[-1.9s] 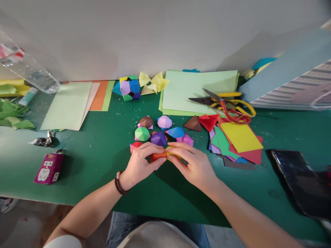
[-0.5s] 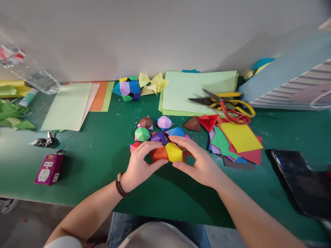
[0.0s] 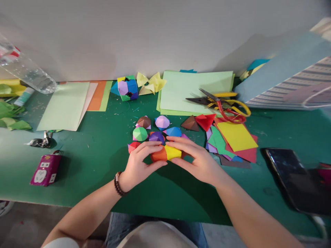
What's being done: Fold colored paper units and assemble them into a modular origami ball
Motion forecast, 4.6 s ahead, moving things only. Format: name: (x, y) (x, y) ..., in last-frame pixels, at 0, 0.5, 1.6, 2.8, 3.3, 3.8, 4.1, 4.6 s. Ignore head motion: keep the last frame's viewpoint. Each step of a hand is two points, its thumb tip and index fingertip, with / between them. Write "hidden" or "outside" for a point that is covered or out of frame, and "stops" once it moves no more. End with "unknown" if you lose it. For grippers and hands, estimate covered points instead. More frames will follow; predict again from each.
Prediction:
orange origami unit: (159, 155) (159, 153) (158, 150) (156, 151) (157, 154) (157, 155) (158, 156) (161, 161)
yellow origami unit: (173, 152) (172, 152) (173, 153) (170, 161) (170, 162) (169, 163) (170, 168) (173, 177)
left hand: (167, 164)/(164, 150) (166, 162)/(163, 146) (163, 160)/(160, 141) (159, 159)/(159, 143) (165, 167)/(164, 147) (166, 167)/(162, 147) (166, 168)/(163, 147) (169, 174)/(166, 153)
right hand: (173, 158)/(165, 144) (172, 163)/(168, 140) (172, 158)/(167, 147) (167, 168)/(161, 145) (169, 170)/(161, 145) (169, 167)/(162, 147) (174, 163)/(167, 144) (164, 141)/(150, 136)

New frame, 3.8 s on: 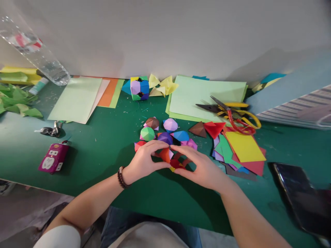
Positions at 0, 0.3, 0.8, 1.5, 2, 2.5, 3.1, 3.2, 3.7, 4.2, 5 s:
orange origami unit: (164, 155) (165, 156) (168, 162) (168, 161) (169, 160) (169, 161) (169, 162) (169, 162) (169, 162) (169, 161) (167, 154)
yellow origami unit: (176, 164) (176, 169) (178, 178) (176, 178) (177, 177) (178, 179) (178, 178) (179, 179) (178, 178) (178, 178) (165, 170)
dark purple origami unit: (165, 138) (165, 138) (162, 141) (190, 155) (186, 156) (183, 159) (179, 160) stops
left hand: (172, 167)/(170, 147) (172, 169)/(170, 148) (175, 175)/(173, 155) (175, 174)/(174, 155) (177, 174)/(174, 154) (178, 176)/(174, 155) (177, 175)/(171, 156) (177, 174)/(171, 156) (178, 175)/(172, 157) (178, 175)/(173, 156) (171, 152)/(172, 149)
right hand: (175, 168)/(169, 148) (181, 165)/(175, 145) (171, 143)/(157, 136) (190, 164)/(187, 150) (186, 166)/(185, 149) (183, 168)/(182, 153) (179, 169)/(176, 154) (179, 168)/(175, 154) (180, 165)/(176, 153) (180, 167)/(175, 153) (190, 179)/(183, 144)

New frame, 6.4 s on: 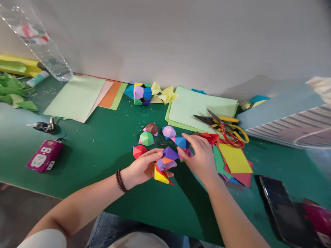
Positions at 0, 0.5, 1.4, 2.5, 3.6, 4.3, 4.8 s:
orange origami unit: (160, 165) (158, 160) (161, 168) (154, 157) (153, 161) (155, 163) (154, 165)
yellow origami unit: (162, 176) (164, 171) (167, 182) (169, 171) (166, 173) stops
dark purple origami unit: (170, 156) (164, 151) (169, 156) (160, 151) stops
blue origami unit: (181, 143) (188, 168) hidden (172, 153) hidden hidden hidden
lavender origami unit: (169, 132) (169, 132) (169, 132) (186, 165) (178, 166) (174, 163) (171, 161)
left hand: (164, 153)/(166, 153) (163, 153)/(161, 146) (165, 163)/(165, 154) (168, 166)/(164, 145) (176, 185)/(165, 143) (177, 187)/(167, 147) (178, 185)/(165, 148)
right hand: (181, 147)/(183, 135) (181, 174)/(190, 162) (174, 141)/(170, 130) (192, 173)/(185, 158) (187, 175)/(176, 166) (182, 171)/(170, 161) (177, 168)/(167, 157)

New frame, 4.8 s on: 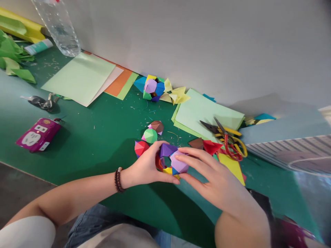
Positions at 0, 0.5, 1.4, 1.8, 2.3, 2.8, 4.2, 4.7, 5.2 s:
orange origami unit: (158, 163) (157, 160) (159, 158) (159, 152) (162, 149) (165, 149) (165, 146) (166, 143) (167, 143)
yellow origami unit: (169, 172) (168, 167) (172, 168) (168, 163) (168, 160) (170, 163) (171, 159) stops
dark purple origami unit: (168, 150) (166, 148) (169, 150) (169, 141) (174, 144) (178, 146) (175, 143) (177, 140) (179, 139)
lavender origami unit: (179, 162) (179, 157) (180, 157) (179, 153) (183, 156) (188, 158) (184, 155) (185, 155) (187, 154)
left hand: (182, 188)/(172, 147) (181, 179)/(170, 143) (180, 178)/(171, 139) (179, 183)/(170, 134) (175, 171)/(172, 143) (174, 169)/(176, 145) (177, 172)/(175, 152) (176, 173)/(175, 152) (176, 173)/(179, 143)
right hand: (183, 170)/(175, 157) (182, 165)/(174, 155) (181, 167)/(177, 157) (181, 158)/(178, 149) (180, 164)/(178, 147) (187, 166)/(182, 150) (183, 165)/(180, 149) (185, 164)/(180, 147) (184, 162)/(184, 150)

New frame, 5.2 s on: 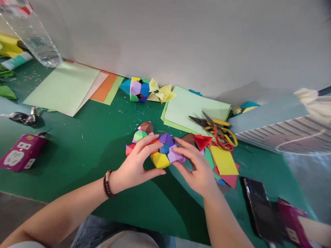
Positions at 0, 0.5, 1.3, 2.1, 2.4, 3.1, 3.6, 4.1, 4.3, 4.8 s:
orange origami unit: (154, 145) (155, 147) (152, 150) (150, 157) (149, 157) (147, 151) (148, 152) (151, 148) (152, 149) (154, 152)
yellow origami unit: (160, 161) (160, 163) (160, 162) (157, 167) (157, 166) (156, 161) (156, 162) (158, 166) (158, 167) (159, 170)
dark purple origami unit: (166, 140) (166, 142) (167, 145) (166, 150) (166, 149) (162, 145) (163, 145) (165, 147) (165, 147) (168, 150)
lavender origami unit: (175, 154) (176, 156) (173, 157) (172, 164) (173, 163) (189, 163) (180, 167) (177, 165) (177, 164) (176, 163)
left hand: (166, 175)/(165, 144) (166, 177)/(168, 146) (163, 171)/(164, 145) (161, 176)/(169, 152) (162, 174)/(168, 150) (160, 168)/(163, 145) (159, 168)/(163, 145) (159, 170)/(168, 151) (160, 171)/(169, 152) (162, 176)/(173, 155)
right hand: (174, 162)/(172, 150) (170, 162)/(168, 145) (170, 167)/(167, 149) (173, 171)/(165, 163) (174, 170)/(166, 163) (185, 169)/(185, 155) (173, 165)/(172, 154) (169, 169)/(173, 152) (169, 168)/(173, 151) (167, 166)/(173, 144)

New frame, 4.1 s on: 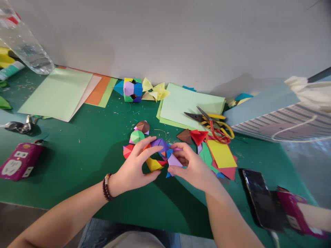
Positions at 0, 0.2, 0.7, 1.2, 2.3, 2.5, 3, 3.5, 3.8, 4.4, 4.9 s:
orange origami unit: (147, 148) (148, 148) (150, 151) (151, 153) (146, 157) (146, 157) (145, 154) (146, 149) (146, 149) (150, 152) (151, 153)
lavender origami unit: (174, 163) (174, 161) (172, 160) (173, 160) (172, 158) (170, 157) (163, 157) (166, 156) (165, 156) (169, 160) (168, 160)
left hand: (157, 169)/(163, 150) (158, 170)/(164, 150) (160, 174)/(168, 153) (161, 176)/(169, 154) (159, 177)/(164, 144) (160, 176)/(163, 142) (161, 174)/(156, 138) (152, 155)/(152, 140) (154, 157)/(152, 139) (158, 162)/(158, 146) (157, 161)/(159, 147)
right hand: (166, 167)/(169, 150) (166, 166)/(170, 149) (164, 164)/(169, 142) (163, 164)/(167, 145) (172, 163)/(166, 148) (171, 162)/(165, 147) (164, 161)/(159, 147) (165, 159)/(161, 147) (165, 160)/(161, 147) (165, 164)/(161, 143) (164, 165)/(159, 149)

